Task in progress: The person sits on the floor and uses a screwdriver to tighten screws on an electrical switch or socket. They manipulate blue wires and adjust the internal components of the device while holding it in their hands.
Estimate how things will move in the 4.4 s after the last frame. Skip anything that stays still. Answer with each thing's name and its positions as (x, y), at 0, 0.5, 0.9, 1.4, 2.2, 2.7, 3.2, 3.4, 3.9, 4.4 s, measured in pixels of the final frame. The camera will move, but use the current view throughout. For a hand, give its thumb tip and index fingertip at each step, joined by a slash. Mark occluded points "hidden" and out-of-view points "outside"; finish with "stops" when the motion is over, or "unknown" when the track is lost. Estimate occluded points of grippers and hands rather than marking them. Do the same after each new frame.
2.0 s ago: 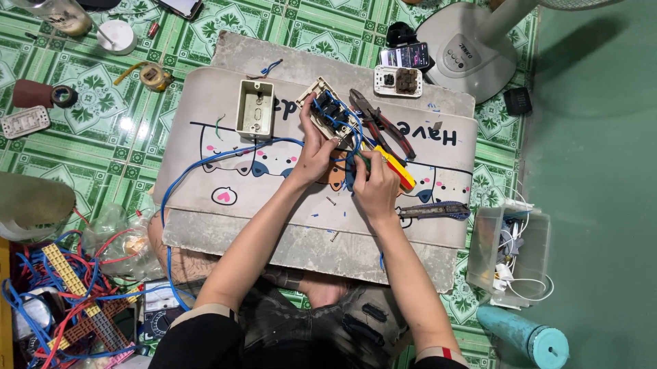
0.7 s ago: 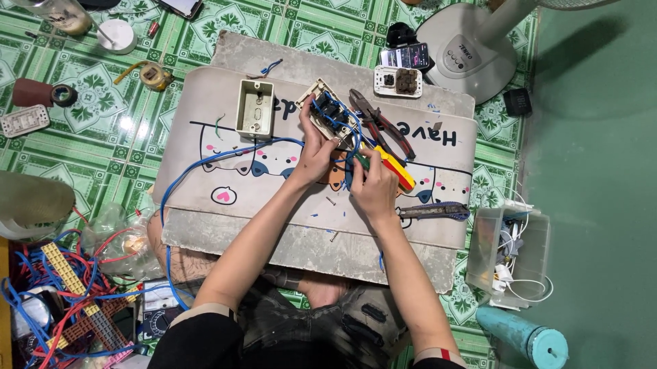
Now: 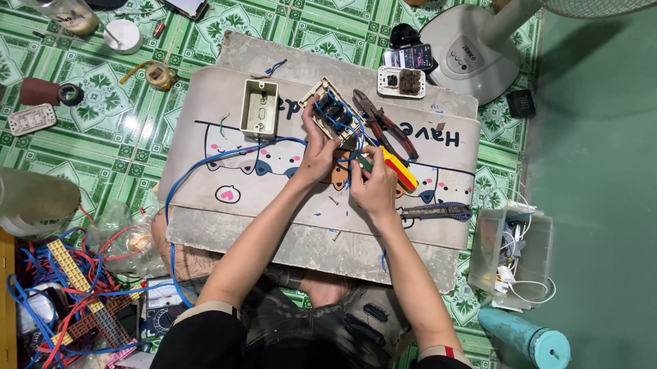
green-handled screwdriver: (362, 161) (365, 163) (364, 159) (360, 161) (364, 159) (361, 159) (364, 164) (362, 163) (360, 162) (376, 164)
left hand: (335, 139)/(315, 95) (342, 142)/(322, 96) (334, 137)/(317, 95) (325, 121)/(323, 95) (330, 128)/(315, 96) (327, 126)/(317, 96) (333, 128)/(321, 95) (333, 127)/(319, 90) (329, 128)/(318, 97) (321, 120)/(299, 88)
right hand: (352, 160)/(357, 155) (359, 160)/(361, 163) (358, 160)/(360, 156) (356, 160)/(356, 163) (360, 157)/(359, 153) (356, 159)/(356, 159) (355, 161)/(349, 162) (355, 160)/(346, 167) (359, 160)/(352, 168) (369, 159)/(362, 164)

